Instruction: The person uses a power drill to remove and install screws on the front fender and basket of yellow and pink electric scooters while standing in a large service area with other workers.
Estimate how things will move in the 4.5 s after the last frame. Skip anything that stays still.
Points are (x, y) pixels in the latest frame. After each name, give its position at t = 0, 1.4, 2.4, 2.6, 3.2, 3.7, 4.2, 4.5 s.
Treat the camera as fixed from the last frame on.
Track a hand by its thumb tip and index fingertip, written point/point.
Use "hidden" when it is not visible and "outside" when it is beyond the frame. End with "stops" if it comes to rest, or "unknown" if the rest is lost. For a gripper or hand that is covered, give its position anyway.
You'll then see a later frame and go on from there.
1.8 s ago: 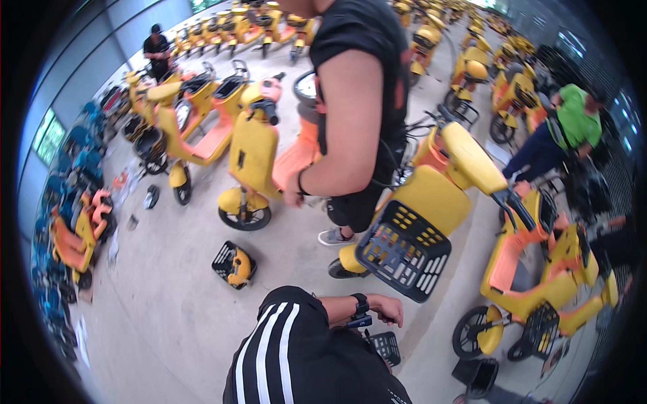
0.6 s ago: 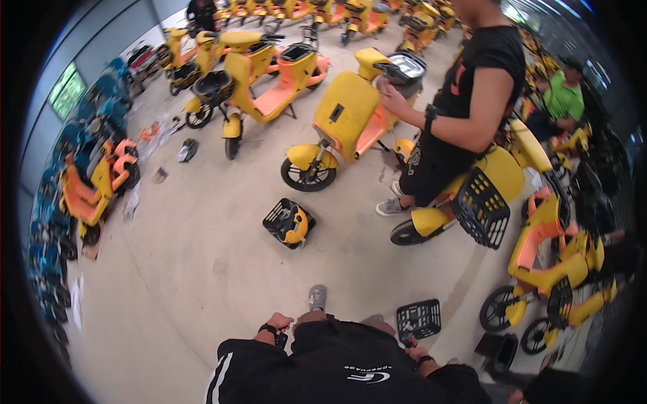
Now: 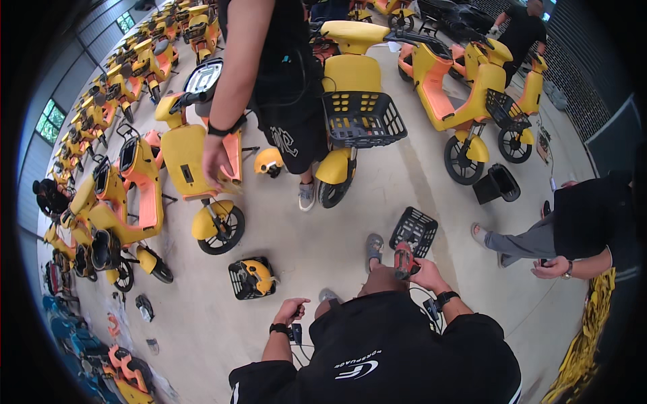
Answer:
red cordless power drill: (404, 261) (383, 139) (364, 139) (363, 142) (362, 143) (360, 147) (354, 145) (353, 149)
left hand: (306, 300)/(312, 302) (368, 134)/(367, 151) (366, 127)/(358, 148) (365, 131)/(356, 151) (363, 133)/(354, 152) (359, 138)/(349, 155) (356, 133)/(346, 148) (356, 136)/(343, 152)
right hand: (408, 277)/(413, 264) (393, 150)/(393, 134) (381, 143)/(379, 136) (379, 144)/(377, 137) (377, 147)/(374, 137) (374, 148)/(371, 142) (368, 148)/(368, 144) (367, 150)/(367, 147)

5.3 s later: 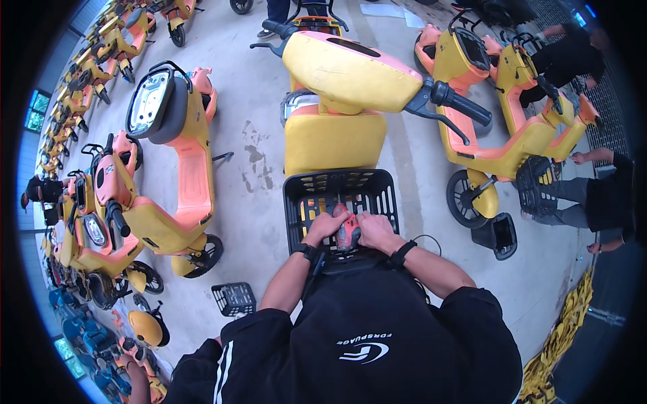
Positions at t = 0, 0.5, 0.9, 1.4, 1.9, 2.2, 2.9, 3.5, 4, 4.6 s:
red cordless power drill: (347, 228) (351, 227) (349, 229) (351, 228) (353, 227) (352, 227) (353, 225) (354, 229) (352, 227) (386, 212)
left hand: (352, 213)/(334, 226) (354, 213)/(336, 222) (354, 213)/(337, 224) (355, 214)/(338, 224) (356, 211)/(337, 223) (355, 213)/(338, 222) (356, 210)/(340, 221) (357, 211)/(340, 226) (330, 200)/(329, 202) (311, 225)/(301, 239)
right hand: (366, 235)/(364, 222) (368, 234)/(366, 221) (366, 234)/(365, 221) (368, 235)/(366, 220) (370, 232)/(366, 218) (367, 235)/(365, 219) (369, 233)/(367, 219) (371, 233)/(369, 222) (371, 235)/(369, 223) (395, 231)/(397, 208)

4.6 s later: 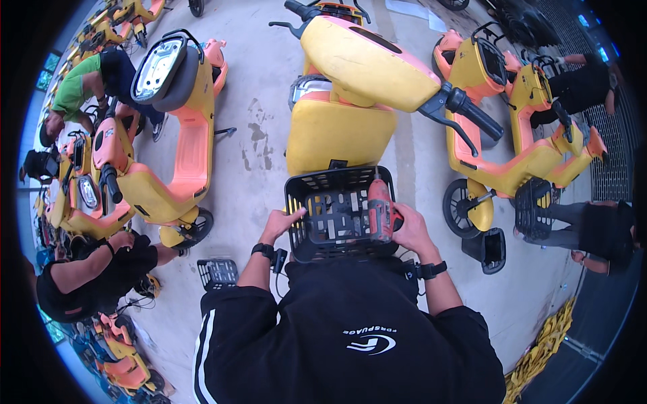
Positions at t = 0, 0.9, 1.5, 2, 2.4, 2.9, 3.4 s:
red cordless power drill: (380, 210) (402, 307) (393, 327) (390, 332) (385, 341) (395, 350) (398, 345)
black slotted scooter basket: (339, 213) (345, 271) (336, 293) (352, 298) (352, 300) (363, 317) (379, 329)
left hand: (302, 212)/(290, 226) (308, 244)/(305, 246) (307, 261)/(291, 257) (359, 284)/(358, 275) (382, 290)/(376, 286) (311, 254)/(307, 258) (234, 273)/(232, 280)
right hand: (386, 230)/(392, 207) (395, 315)/(400, 297) (382, 332)/(382, 318) (378, 338)/(380, 322) (372, 349)/(374, 334) (388, 350)/(389, 341) (408, 345)/(405, 338)

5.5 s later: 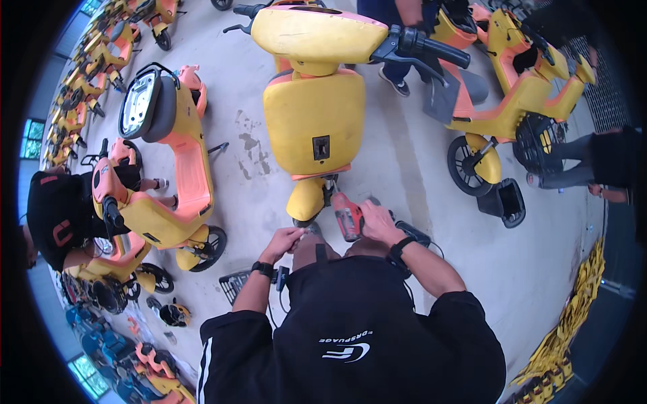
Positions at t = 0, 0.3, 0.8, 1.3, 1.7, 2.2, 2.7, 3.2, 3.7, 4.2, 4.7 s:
red cordless power drill: (348, 215) (334, 200) (330, 201) (325, 203) (322, 202) (331, 201) stops
left hand: (300, 229)/(302, 242) (324, 201)/(329, 218) (330, 205)/(328, 215) (324, 208)/(321, 216) (322, 206)/(317, 214) (330, 204)/(329, 214) (333, 206)/(334, 214) (334, 204)/(331, 212) stops
right hand: (367, 220)/(364, 208) (353, 205)/(348, 191) (348, 211)/(345, 194) (341, 212)/(339, 197) (336, 211)/(336, 199) (349, 210)/(346, 195) (352, 209)/(348, 194) (349, 206)/(348, 198) (340, 210)/(344, 197) stops

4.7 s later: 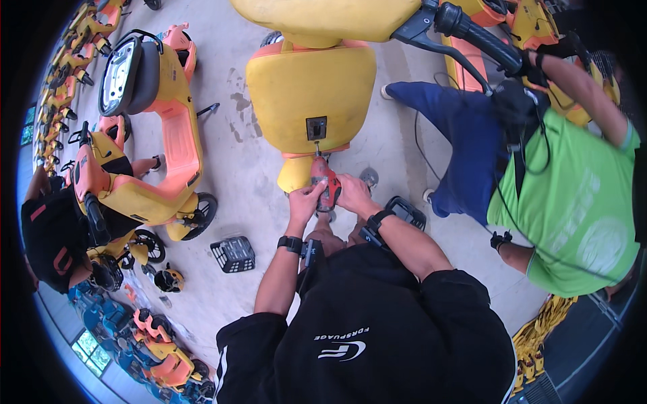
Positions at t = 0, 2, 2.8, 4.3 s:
red cordless power drill: (325, 184) (373, 211) (391, 291) (394, 273)
left hand: (325, 182)/(322, 194) (308, 140)/(308, 149) (311, 134)/(313, 143) (304, 135)/(302, 133)
right hand: (334, 191)/(337, 182) (383, 228)/(385, 220) (386, 286)/(385, 288) (385, 282)/(385, 285)

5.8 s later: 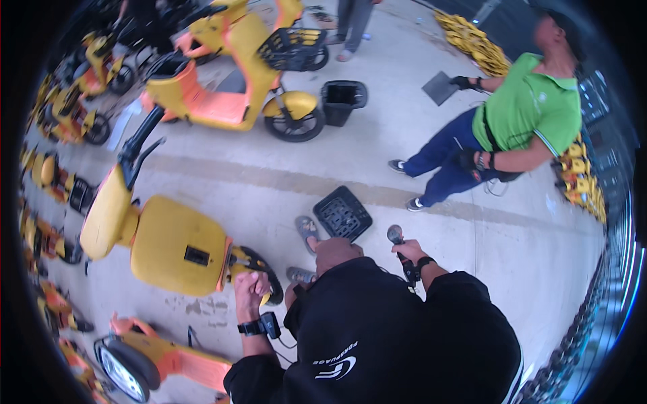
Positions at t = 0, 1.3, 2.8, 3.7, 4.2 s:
red cordless power drill: (400, 248) (426, 260) (422, 156) (427, 146) (423, 129)
black plastic seat storage bucket: (343, 102) (343, 102) (343, 102) (347, 113) (365, 93)
left hand: (255, 274)/(252, 290) (312, 224)/(313, 234) (332, 100)/(334, 103) (359, 117)/(356, 119) (370, 90)/(367, 93)
right hand: (395, 249)/(399, 251) (422, 262)/(426, 266) (418, 157)/(420, 162) (427, 147)/(431, 150) (424, 130)/(427, 134)

